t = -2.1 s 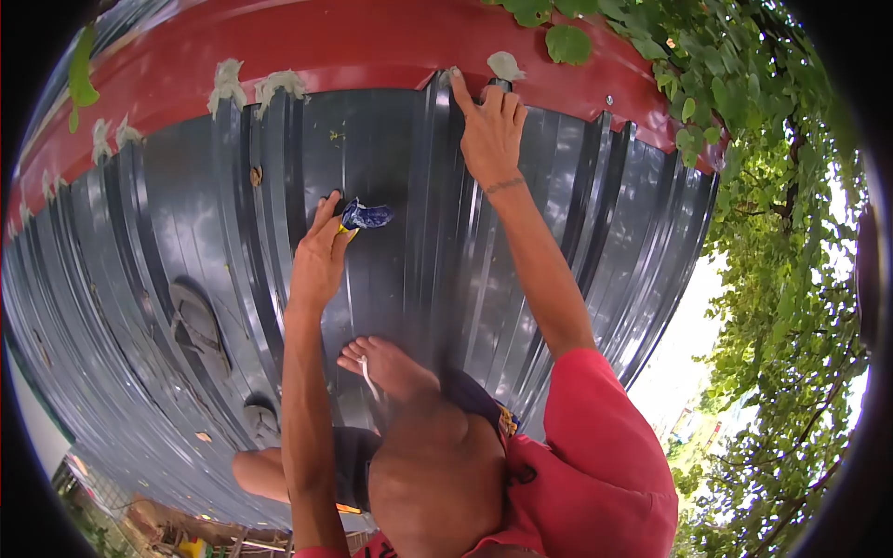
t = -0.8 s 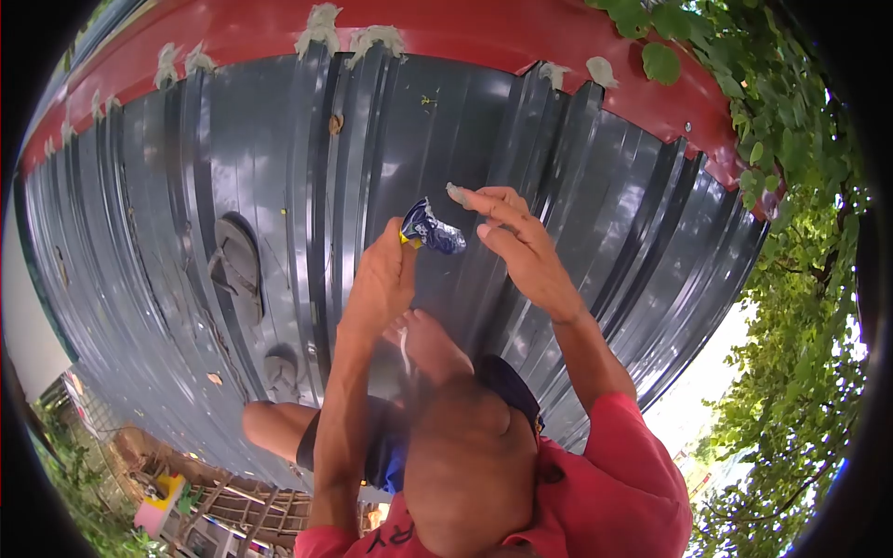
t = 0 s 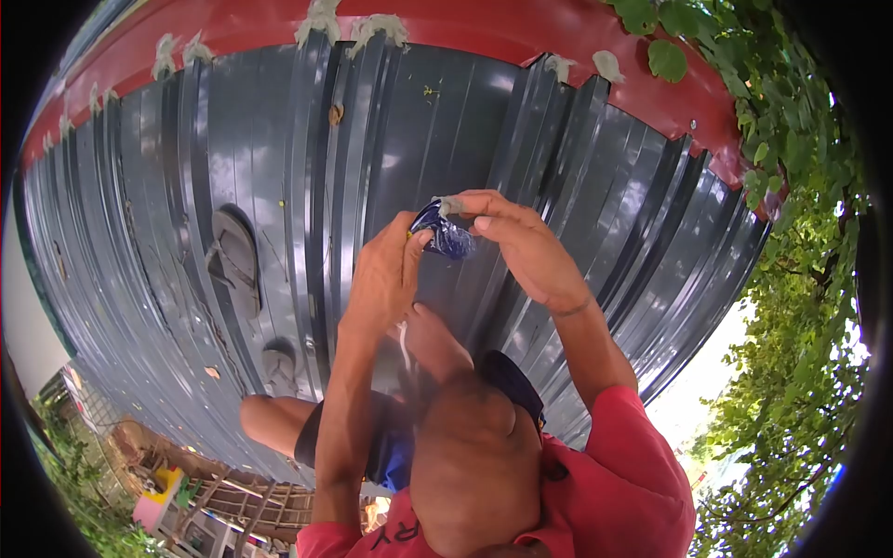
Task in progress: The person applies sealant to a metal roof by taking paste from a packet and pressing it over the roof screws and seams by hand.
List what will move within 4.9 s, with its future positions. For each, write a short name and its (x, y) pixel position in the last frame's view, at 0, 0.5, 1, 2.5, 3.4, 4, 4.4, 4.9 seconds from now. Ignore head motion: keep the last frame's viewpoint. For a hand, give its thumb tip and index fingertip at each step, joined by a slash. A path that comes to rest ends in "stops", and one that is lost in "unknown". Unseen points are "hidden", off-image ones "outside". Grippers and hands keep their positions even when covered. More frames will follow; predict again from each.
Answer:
blue and yellow sealant packet: (441, 230) (446, 227) (405, 226) (393, 240) stops
left hand: (425, 228)/(420, 230) (431, 226)/(423, 221) (394, 239)/(389, 217) (381, 254)/(376, 233) (387, 258)/(382, 241) stops
right hand: (479, 226)/(447, 211) (485, 218)/(455, 206) (620, 128)/(618, 95) (628, 133)/(621, 94) (592, 128)/(581, 85) (591, 126)/(580, 89) (610, 119)/(588, 82) (625, 116)/(609, 78)

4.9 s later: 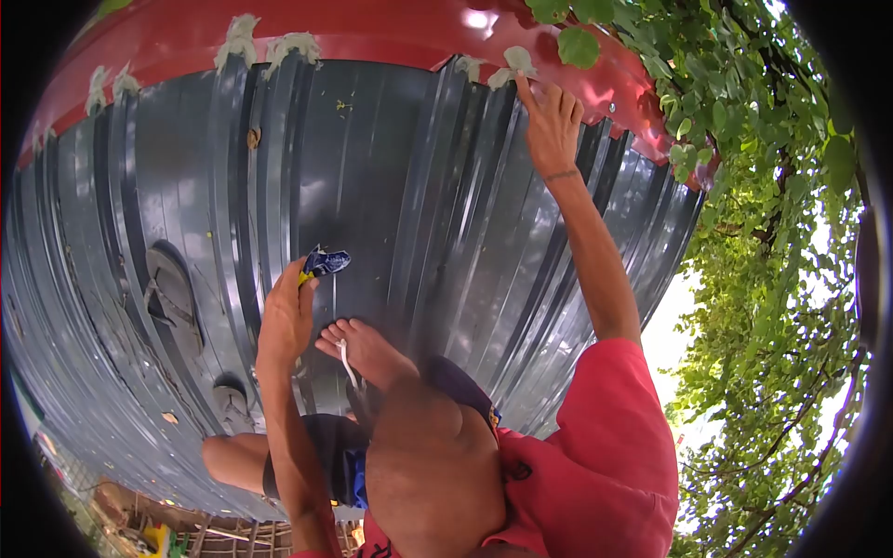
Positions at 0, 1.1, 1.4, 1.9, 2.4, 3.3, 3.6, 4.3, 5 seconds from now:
blue and yellow sealant packet: (322, 264) (328, 247) (327, 261) (333, 268) (302, 279) (315, 271) (315, 270) (307, 282) (312, 284)
left hand: (310, 280)/(305, 264) (314, 258)/(310, 251) (307, 268)/(308, 264) (309, 279)/(308, 263) (286, 295)/(284, 279) (298, 284)/(300, 280) (298, 283)/(300, 279) (293, 293)/(293, 295) (298, 296)/(298, 295)
right hand: (540, 108)/(521, 73) (443, 234)/(424, 185) (370, 255)/(343, 232) (356, 247)/(329, 246) (546, 138)/(544, 103) (538, 130)/(523, 91) (549, 133)/(531, 95) (528, 120)/(521, 74) (509, 119)/(506, 72)

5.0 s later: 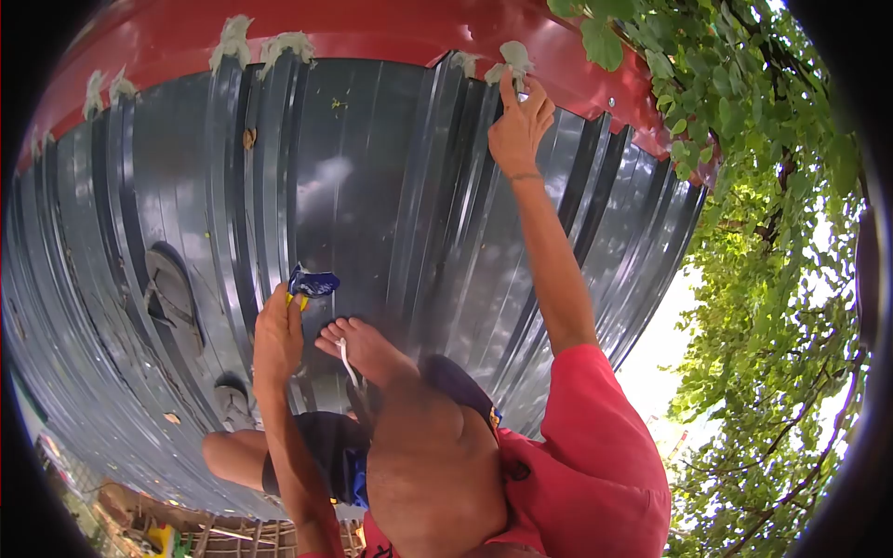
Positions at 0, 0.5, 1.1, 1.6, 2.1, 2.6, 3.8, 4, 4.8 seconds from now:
blue and yellow sealant packet: (310, 285) (310, 281) (297, 281) (304, 282) (325, 265) (299, 278) (273, 316) (270, 317) (280, 310)
left hand: (296, 296)/(297, 295) (296, 293)/(297, 293) (286, 290)/(286, 295) (292, 294)/(290, 298) (309, 276)/(310, 274) (284, 289)/(282, 280) (261, 329)/(261, 319) (260, 331)/(261, 323) (267, 323)/(270, 316)
right hand: (507, 117)/(503, 70) (524, 128)/(511, 82) (526, 136)/(536, 89) (461, 98)/(456, 57) (441, 172)/(411, 124) (336, 275)/(304, 247) (477, 93)/(458, 61) (477, 91)/(455, 56) (478, 90)/(447, 53)

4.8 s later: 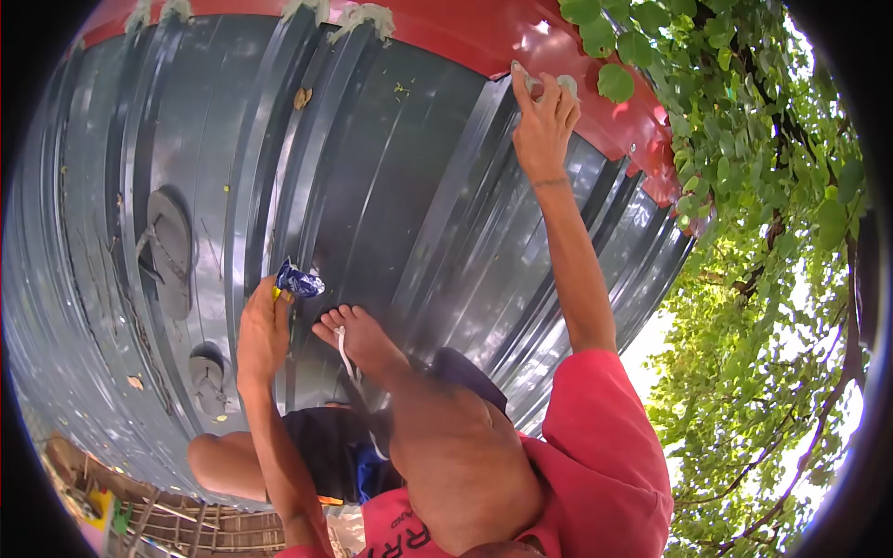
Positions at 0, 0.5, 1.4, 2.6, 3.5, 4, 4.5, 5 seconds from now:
blue and yellow sealant packet: (296, 282) (297, 283) (301, 288) (324, 247) (321, 255) (300, 272) stops
left hand: (280, 293)/(284, 287) (281, 295)/(284, 288) (287, 299)/(288, 296) (313, 259)/(303, 250) (298, 271)/(292, 254) (286, 283)/(281, 283) (289, 285)/(282, 287) (294, 286)/(285, 286)
right hand: (532, 110)/(517, 70) (535, 129)/(530, 83) (517, 117)/(508, 75) (394, 248)/(345, 207) (349, 254)/(314, 239) (530, 101)/(518, 69) (484, 111)/(494, 80) (501, 105)/(500, 73)

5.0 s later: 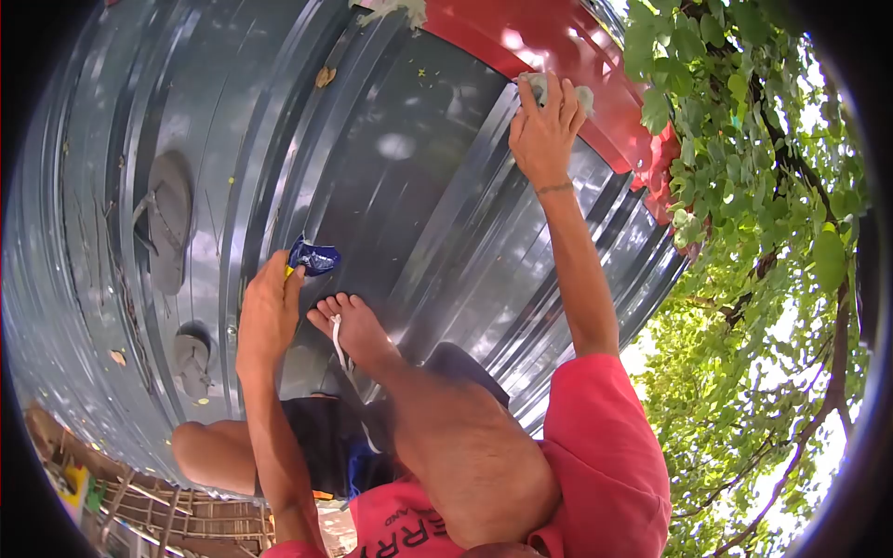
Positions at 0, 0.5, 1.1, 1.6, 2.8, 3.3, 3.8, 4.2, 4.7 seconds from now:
blue and yellow sealant packet: (311, 258) (310, 261) (309, 261) (306, 265) (293, 276) (313, 262) (315, 265) stops
left hand: (298, 269)/(287, 269) (297, 271)/(287, 271) (296, 273)/(287, 273) (293, 276)/(285, 274) (282, 289)/(274, 288) (301, 275)/(291, 272) (302, 276)/(293, 271) (297, 284)/(287, 281) (298, 279)/(288, 279)
right hand: (522, 111)/(525, 80) (535, 119)/(517, 87) (529, 116)/(522, 83) (557, 104)/(533, 78) (567, 107)/(548, 78) (555, 119)/(547, 78) (533, 114)/(524, 81) (541, 132)/(524, 97) (570, 117)/(552, 80)

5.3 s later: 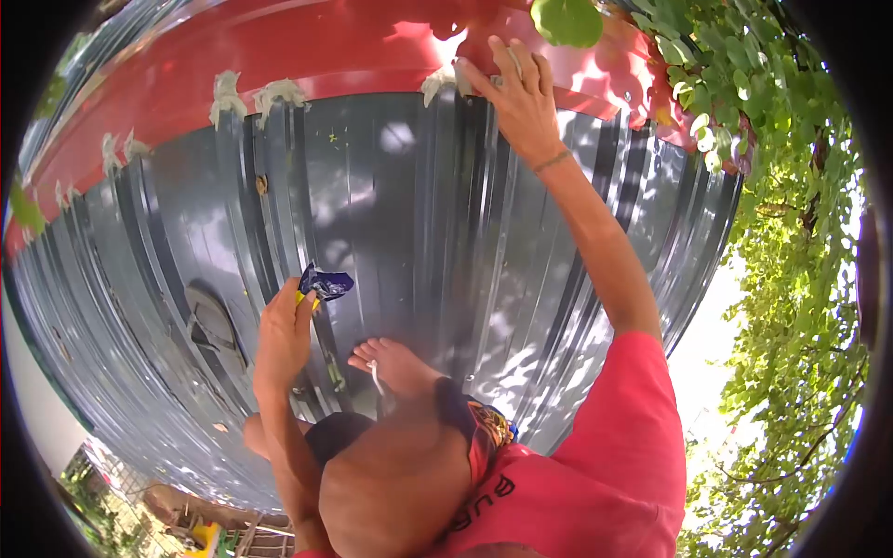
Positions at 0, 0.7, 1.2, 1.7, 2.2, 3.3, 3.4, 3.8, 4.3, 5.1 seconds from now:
blue and yellow sealant packet: (322, 285) (256, 256) (247, 286) (263, 282) (255, 328) (274, 320) (276, 317) (277, 316) (261, 342) (229, 344)
left hand: (310, 297)/(303, 295) (255, 266)/(263, 260) (244, 292)/(252, 284) (260, 290)/(267, 283) (250, 334)/(257, 327) (269, 327)/(276, 323) (272, 324)/(278, 321) (272, 323)/(280, 318) (259, 350)/(264, 341) (231, 351)/(239, 347)
right hand: (506, 86)/(466, 60) (655, 191)/(669, 166) (633, 125)/(632, 96) (632, 123)/(629, 88) (630, 113)/(628, 97) (632, 113)/(632, 89) (629, 109)/(627, 87) (625, 117)/(628, 97) (634, 115)/(631, 90) (653, 161)/(669, 151)

